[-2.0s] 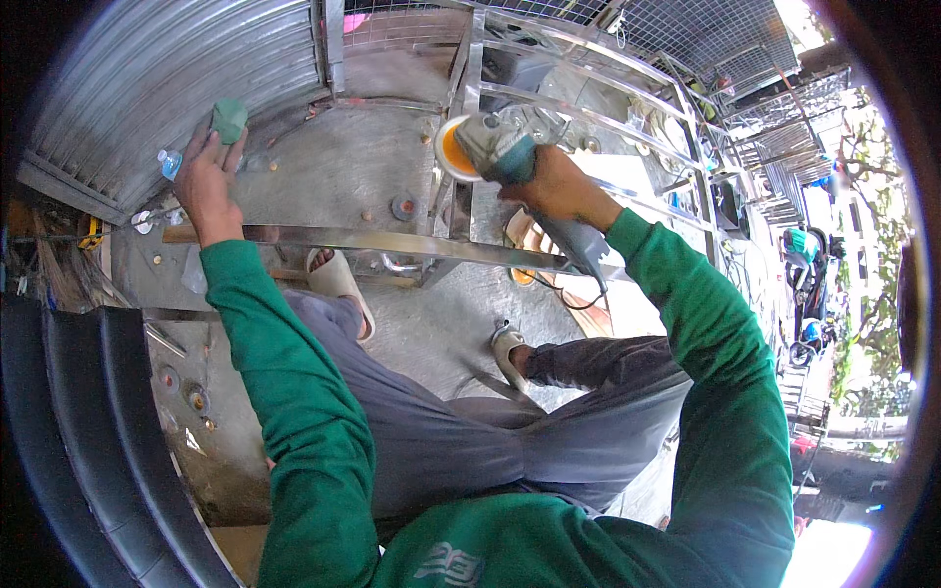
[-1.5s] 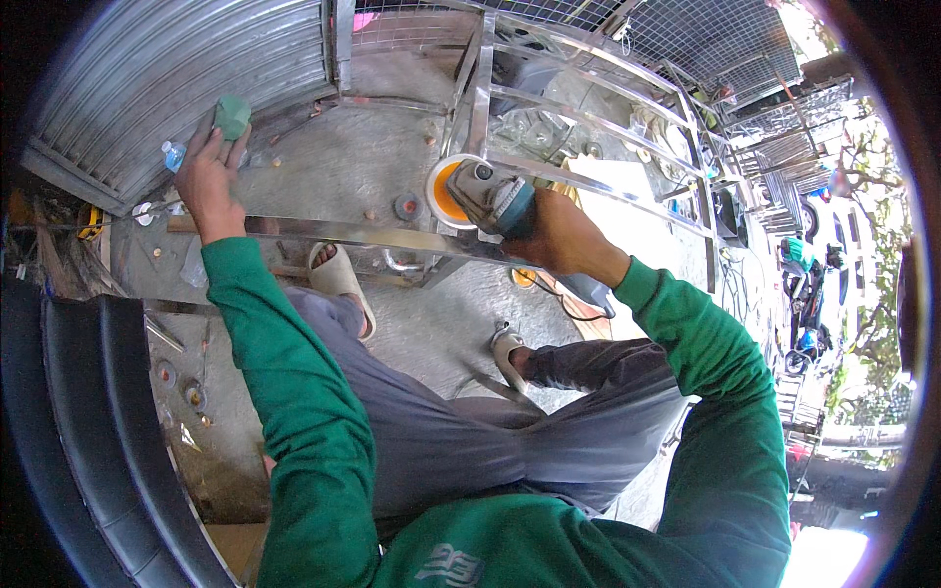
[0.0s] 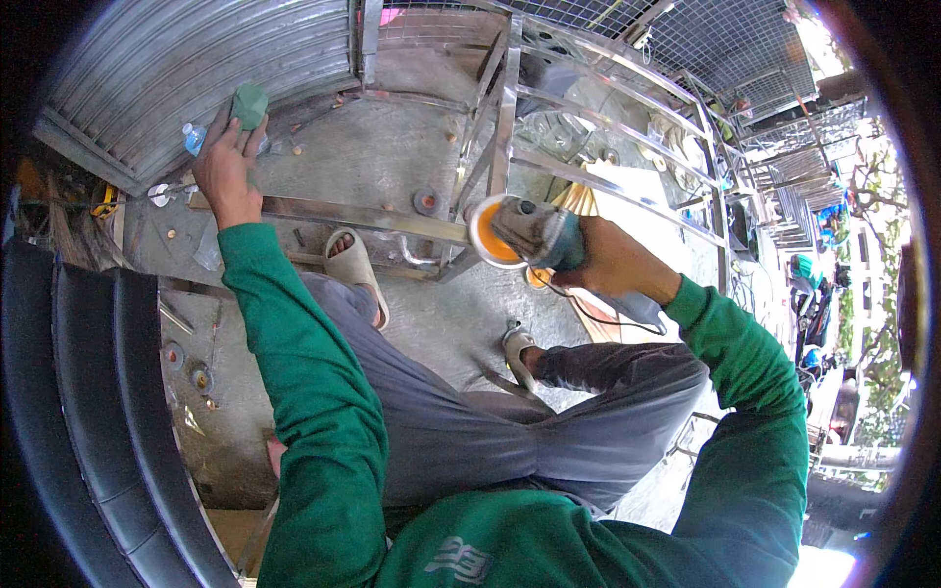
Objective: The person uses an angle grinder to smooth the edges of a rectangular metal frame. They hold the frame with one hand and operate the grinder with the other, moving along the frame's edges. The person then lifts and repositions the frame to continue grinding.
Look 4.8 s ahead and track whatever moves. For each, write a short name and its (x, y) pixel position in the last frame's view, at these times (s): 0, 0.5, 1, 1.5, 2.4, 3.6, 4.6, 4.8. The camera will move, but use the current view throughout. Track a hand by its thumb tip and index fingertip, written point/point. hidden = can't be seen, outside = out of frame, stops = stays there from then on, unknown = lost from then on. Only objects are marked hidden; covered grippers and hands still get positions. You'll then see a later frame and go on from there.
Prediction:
teal angle grinder with orange buffing disc: (559, 241) (563, 247) (599, 263) (483, 231) (477, 214) (527, 230) (562, 279) (543, 278)
green polishing compound block: (249, 104) (252, 104) (246, 109) (243, 112) (234, 117) (239, 112) stops
right hand: (564, 283)/(568, 251) (559, 287)/(562, 258) (595, 306)/(597, 276) (497, 275)/(500, 241) (490, 264)/(489, 222) (513, 267)/(532, 240) (556, 305)/(538, 280) (521, 315)/(532, 284)

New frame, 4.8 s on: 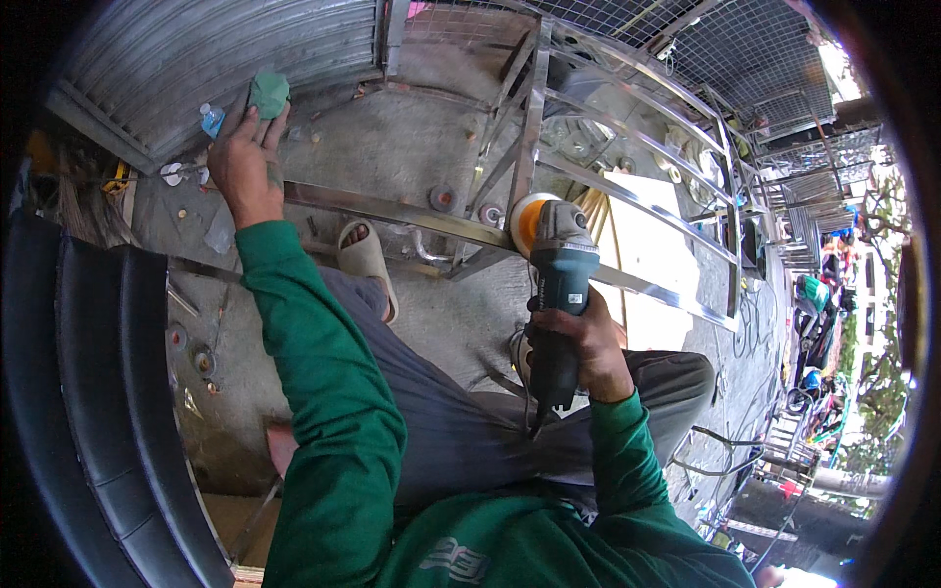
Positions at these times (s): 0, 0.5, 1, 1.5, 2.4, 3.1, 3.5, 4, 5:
teal angle grinder with orange buffing disc: (562, 284) (548, 275) (501, 275) (457, 247) (440, 250) (443, 255) (543, 288) (563, 296) (575, 291)
green polishing compound block: (268, 94) (260, 98) (252, 101) (237, 115) (238, 116) (231, 120) (240, 115) (246, 111) (268, 98)
left hand: (250, 110)/(250, 95) (248, 113)/(242, 102) (235, 116)/(234, 104) (222, 131)/(222, 110) (224, 132)/(223, 111) (219, 138)/(217, 119) (224, 132)/(223, 110) (233, 127)/(234, 110) (256, 111)/(255, 92)
right hand: (537, 319)/(549, 288) (516, 306)/(535, 276) (475, 305)/(493, 277) (434, 285)/(457, 250) (421, 285)/(452, 239) (422, 294)/(452, 251) (513, 306)/(538, 282) (535, 313)/(559, 288) (546, 307)/(574, 281)

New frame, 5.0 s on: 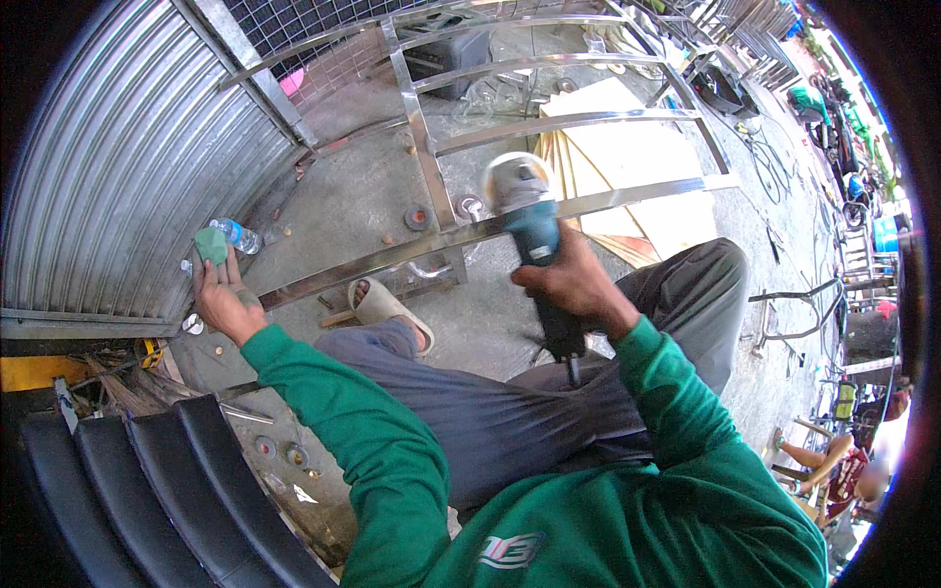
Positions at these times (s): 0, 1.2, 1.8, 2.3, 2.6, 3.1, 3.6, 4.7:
teal angle grinder with orange buffing disc: (538, 244) (589, 251) (568, 254) (498, 264) (521, 251) (584, 238) (618, 234) (543, 257)
green polishing compound block: (210, 245) (208, 255) (208, 255) (209, 254) (209, 251) (215, 238) (245, 195) (278, 160)
left hand: (207, 261)/(200, 246) (208, 274)/(203, 258) (205, 271)/(200, 259) (206, 272)/(200, 256) (206, 270)/(198, 253) (212, 257)/(208, 244) (240, 211)/(236, 199) (270, 175)/(267, 164)
right hand: (514, 275)/(537, 233) (562, 273)/(583, 246) (544, 289)/(563, 247) (486, 301)/(500, 252) (499, 289)/(518, 250) (560, 267)/(577, 236) (595, 259)/(609, 234) (539, 295)/(553, 247)

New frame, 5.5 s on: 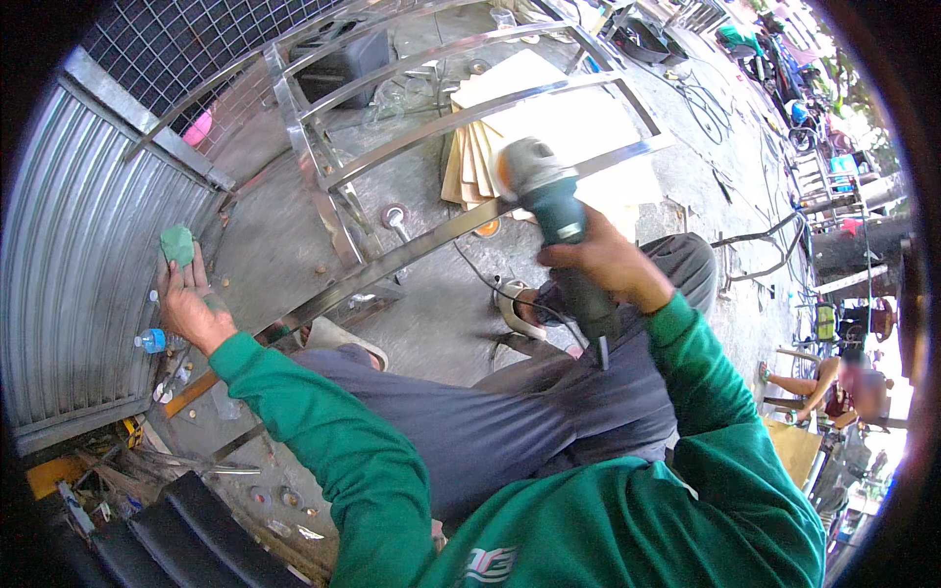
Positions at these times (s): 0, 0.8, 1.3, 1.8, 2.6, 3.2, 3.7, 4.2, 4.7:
teal angle grinder with orange buffing disc: (560, 222) (624, 186) (689, 170) (667, 176) (692, 181) (695, 159) (694, 157) (694, 157) (689, 152)
green polishing compound block: (176, 245) (163, 280) (170, 259) stops
left hand: (172, 265)/(165, 248) (164, 301)/(163, 289) (167, 277)/(164, 264) (170, 282)/(171, 254) (172, 282)/(168, 265) stops
right hand: (543, 259)/(552, 224) (601, 207)/(608, 196) (670, 176)/(673, 180) (647, 189)/(651, 180) (676, 182)/(673, 189) (679, 161)/(677, 166) (676, 157)/(675, 163) (676, 160)/(676, 165) (669, 153)/(670, 158)

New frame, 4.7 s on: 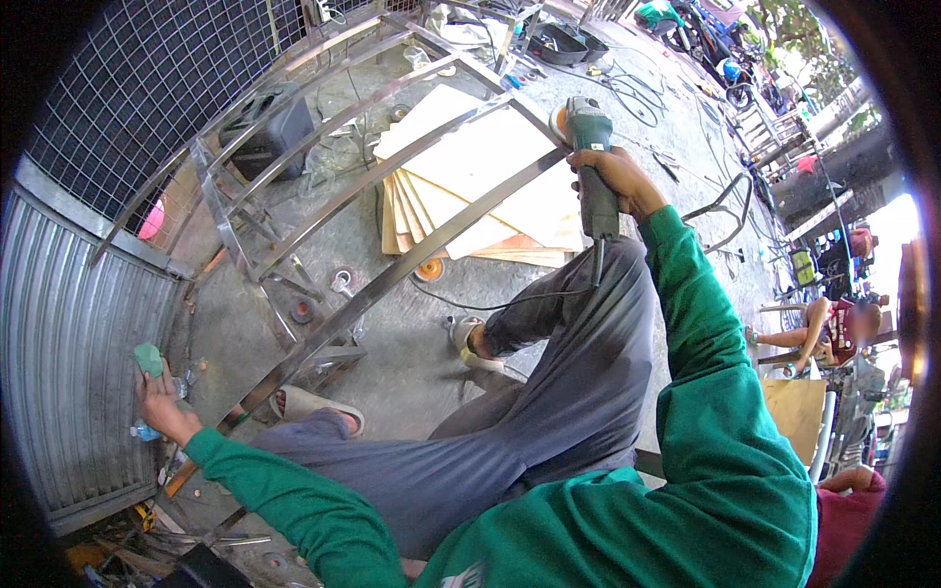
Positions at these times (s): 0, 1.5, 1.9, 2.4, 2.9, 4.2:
teal angle grinder with orange buffing disc: (594, 153) (592, 170) (590, 174) (586, 171) (456, 268) (242, 423)
green polishing compound block: (148, 359) (149, 359) (150, 361) (146, 367) (149, 367) (158, 496)
left hand: (146, 377)/(140, 361) (148, 374)/(144, 363) (147, 374)/(141, 360) (145, 383)/(140, 372) (148, 383)/(142, 371) (166, 509)/(155, 503)
right hand: (572, 160)/(577, 165) (576, 184)/(581, 185) (569, 188)/(576, 181) (564, 185)/(572, 181) (445, 306)/(451, 271) (255, 460)/(248, 423)

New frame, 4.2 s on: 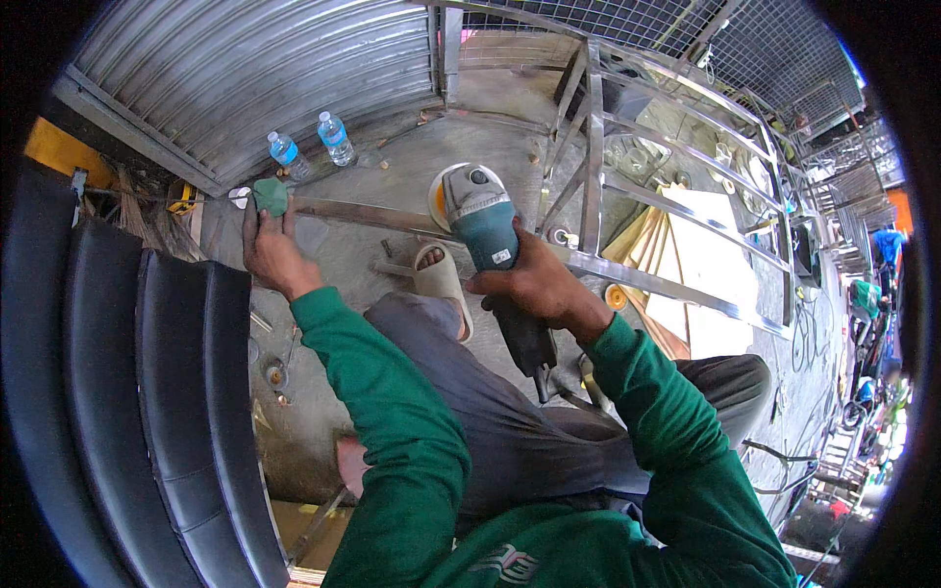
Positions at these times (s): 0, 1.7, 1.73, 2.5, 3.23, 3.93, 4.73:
teal angle grinder with orange buffing disc: (494, 248) (407, 240) (394, 234) (332, 205) (378, 230) (360, 227) (346, 207)
green polishing compound block: (269, 196) (250, 225) (247, 226) (244, 228) (246, 228) (244, 233) (248, 226)
left hand: (263, 213)/(254, 197) (245, 237)/(236, 229) (242, 239)/(233, 230) (245, 241)/(229, 232) (244, 243)/(231, 230) (242, 248)/(231, 238) (255, 233)/(235, 229)
right hand: (475, 286)/(485, 253) (393, 278)/(406, 252) (383, 272)/(395, 248) (317, 239)/(332, 231) (360, 265)/(373, 254) (343, 264)/(354, 253) (336, 243)/(346, 210)

